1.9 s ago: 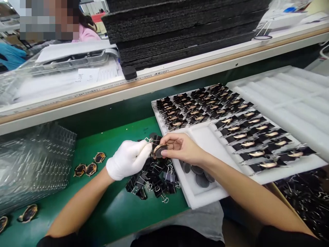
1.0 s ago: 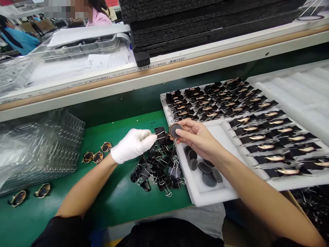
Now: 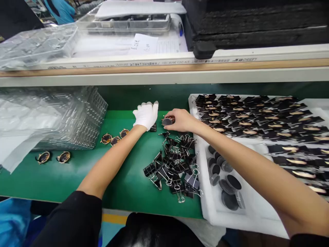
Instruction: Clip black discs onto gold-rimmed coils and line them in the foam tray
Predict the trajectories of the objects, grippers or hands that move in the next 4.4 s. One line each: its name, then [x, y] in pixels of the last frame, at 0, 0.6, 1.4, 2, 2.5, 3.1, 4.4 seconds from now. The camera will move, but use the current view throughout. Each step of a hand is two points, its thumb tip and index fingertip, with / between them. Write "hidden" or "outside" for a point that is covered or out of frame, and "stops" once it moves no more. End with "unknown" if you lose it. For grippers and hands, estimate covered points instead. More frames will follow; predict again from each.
gold-rimmed coil: [168, 120] [161, 126] [177, 110] [172, 117] [149, 112] [144, 125] [158, 120]
black disc: [168, 121] [160, 127] [166, 122] [171, 118] [149, 112] [145, 125] [157, 120]
black binder clip: [153, 128] [154, 128] [171, 108] [163, 116] [143, 112] [140, 124] [151, 120]
black binder clip: hidden hidden hidden [158, 130] [158, 130] [161, 128] [166, 120]
left hand: [154, 109]/[154, 104] [152, 110]/[152, 103] [168, 138]/[157, 141] [153, 123]/[148, 131] [142, 102]/[140, 121] [139, 112]/[135, 127] [151, 107]/[150, 124]
right hand: [166, 128]/[165, 121] [158, 134]/[157, 126] [168, 116]/[173, 112] [164, 123]/[166, 117] [156, 127]/[161, 123] [157, 107]/[162, 107] [167, 108]/[161, 104]

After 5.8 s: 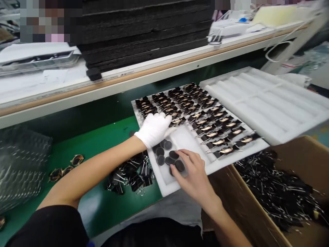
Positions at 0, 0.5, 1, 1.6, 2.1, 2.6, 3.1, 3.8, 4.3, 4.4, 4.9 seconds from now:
gold-rimmed coil: [78, 160] [78, 160] [82, 162] [118, 154] [131, 136] [118, 157] [121, 152] [134, 144] [131, 149] [131, 148] [131, 144]
black disc: [179, 165] [157, 160] [132, 154] [119, 153] [132, 136] [120, 158] [123, 154] [134, 143] [132, 150] [132, 149] [132, 143]
black binder clip: hidden hidden hidden hidden [120, 150] [116, 148] [114, 146] [120, 157] [124, 158] [124, 157] [127, 136]
left hand: [174, 128]/[166, 122] [64, 167]/[65, 160] [87, 164]/[82, 157] [122, 157]/[119, 139] [124, 151]/[124, 150] [115, 147]/[117, 147] [119, 155]/[106, 163] [122, 165]/[107, 173] [125, 168]/[109, 175] [125, 166]/[109, 175] [121, 148]/[119, 151]

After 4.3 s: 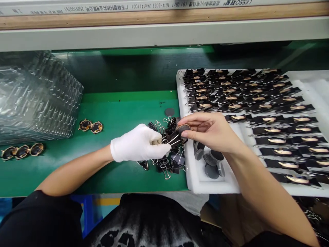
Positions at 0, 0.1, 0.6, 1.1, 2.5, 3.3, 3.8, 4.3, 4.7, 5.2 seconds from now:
gold-rimmed coil: [184, 129] [184, 128] [186, 123] [174, 135] [202, 131] [243, 123] [239, 127] stops
black disc: [184, 130] [184, 130] [188, 123] [173, 139] [203, 130] hidden hidden hidden hidden hidden
black binder clip: [176, 138] [176, 137] [192, 112] [184, 130] [224, 130] [259, 124] [250, 127] stops
black binder clip: hidden hidden [155, 125] [169, 126] [187, 129] [216, 128] [228, 128] stops
gold-rimmed coil: [97, 127] [97, 127] [97, 127] [97, 127] [97, 127] [97, 127] [102, 129] [107, 131] [159, 131] [171, 127]
black disc: hidden hidden hidden hidden hidden [230, 167] [218, 155] [205, 143] [171, 125] [173, 125]
left hand: [166, 147]/[147, 149] [168, 146]/[147, 149] [158, 121]/[153, 123] [163, 128]/[149, 132] [203, 123]/[186, 137] [241, 125]/[234, 120] [113, 123]/[108, 114] [112, 135]/[107, 127] [164, 130]/[156, 120] [173, 127]/[167, 116]
right hand: [179, 135]/[178, 125] [179, 134]/[178, 124] [186, 119]/[187, 117] [171, 143]/[173, 132] [216, 136]/[218, 117] [225, 160]/[224, 150] unknown

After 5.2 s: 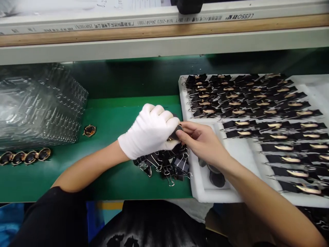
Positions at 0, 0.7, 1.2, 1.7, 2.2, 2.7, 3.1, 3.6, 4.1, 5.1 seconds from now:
gold-rimmed coil: [175, 134] [194, 130] [189, 134] [195, 122] [193, 124] [209, 116] [187, 133] [186, 142] [199, 132] [195, 140]
black disc: [177, 132] [196, 130] [191, 136] [198, 122] [194, 125] [211, 117] [188, 133] [188, 145] [200, 131] hidden
black binder clip: hidden [179, 127] [179, 133] [182, 133] [185, 133] [205, 133] [188, 148] [200, 141] [211, 135] hidden
black binder clip: hidden hidden hidden hidden hidden [152, 133] [158, 122] [179, 131] [180, 136] [186, 138]
left hand: [177, 134]/[171, 123] [170, 119]/[158, 128] [176, 141]/[155, 139] [175, 139]/[159, 143] [179, 140]/[163, 143] [156, 138]/[152, 127] [155, 125]/[151, 128] [174, 144]/[152, 138] [173, 142]/[157, 144] [180, 140]/[170, 147]
right hand: [174, 132]/[171, 131] [192, 130]/[188, 126] [185, 139]/[184, 133] [194, 121]/[192, 123] [189, 125]/[187, 123] [207, 114]/[202, 116] [183, 137]/[183, 131] [183, 150]/[183, 141] [195, 135]/[194, 127] [192, 142]/[190, 143]

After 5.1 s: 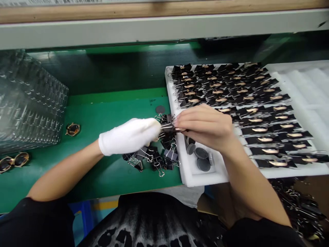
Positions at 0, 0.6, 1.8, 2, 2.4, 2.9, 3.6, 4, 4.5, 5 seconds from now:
gold-rimmed coil: [179, 128] [225, 126] [228, 130] stops
black binder clip: hidden [246, 128] hidden hidden hidden hidden [236, 129] stops
black binder clip: [171, 126] [215, 128] hidden hidden hidden [216, 131] stops
gold-rimmed coil: [73, 129] [73, 129] hidden hidden [86, 135] [118, 126] [158, 120] [162, 117] [159, 129] [169, 109]
black disc: hidden hidden hidden [190, 143] [152, 135] [143, 132] [159, 118] [163, 116] [160, 132] [171, 109]
black binder clip: hidden hidden [127, 137] [127, 137] [127, 137] [127, 137] [130, 131] [132, 128] [152, 121] [148, 116]
left hand: [165, 129]/[157, 138] [216, 132]/[198, 132] [88, 133]/[74, 122] [84, 133]/[76, 122] [82, 140]/[78, 125] [122, 135]/[119, 112] [142, 126]/[142, 112] [134, 126]/[122, 130] [148, 130]/[125, 133] [144, 126]/[123, 132]
right hand: [177, 131]/[175, 131] [294, 151]/[317, 142] unknown

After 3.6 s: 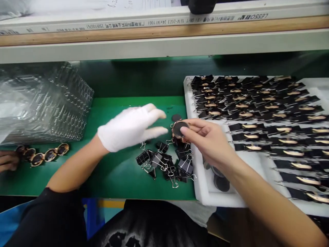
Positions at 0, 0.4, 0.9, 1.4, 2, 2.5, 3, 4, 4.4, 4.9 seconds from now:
gold-rimmed coil: [179, 130] [183, 128] [180, 143] [193, 123] [190, 123] [215, 117] [182, 139] [197, 145] [197, 143] [225, 145]
black disc: [180, 129] [185, 127] [182, 144] [195, 122] [190, 124] [216, 116] [184, 138] [198, 145] [196, 146] [216, 144]
black binder clip: [148, 137] [150, 135] [175, 132] [170, 127] [180, 129] [215, 127] [214, 132] [211, 144] [212, 144] [245, 145]
black binder clip: hidden hidden hidden hidden hidden [160, 145] [172, 129] [186, 152] [185, 149] [207, 143]
left hand: [161, 134]/[161, 120] [152, 133]/[139, 135] [169, 139]/[146, 140] [165, 135]/[144, 139] [172, 136]/[155, 144] [160, 152]/[156, 139] [166, 130]/[152, 140] [174, 154]/[155, 159] [177, 142]/[168, 158] [207, 145]/[186, 150]
right hand: [178, 129]/[177, 125] [183, 126]/[181, 123] [178, 146]/[177, 139] [192, 124]/[190, 121] [189, 123]/[185, 120] [216, 107]/[212, 112] [180, 137]/[175, 133] [194, 157]/[190, 145] [192, 152]/[190, 145] [254, 167]/[279, 154]

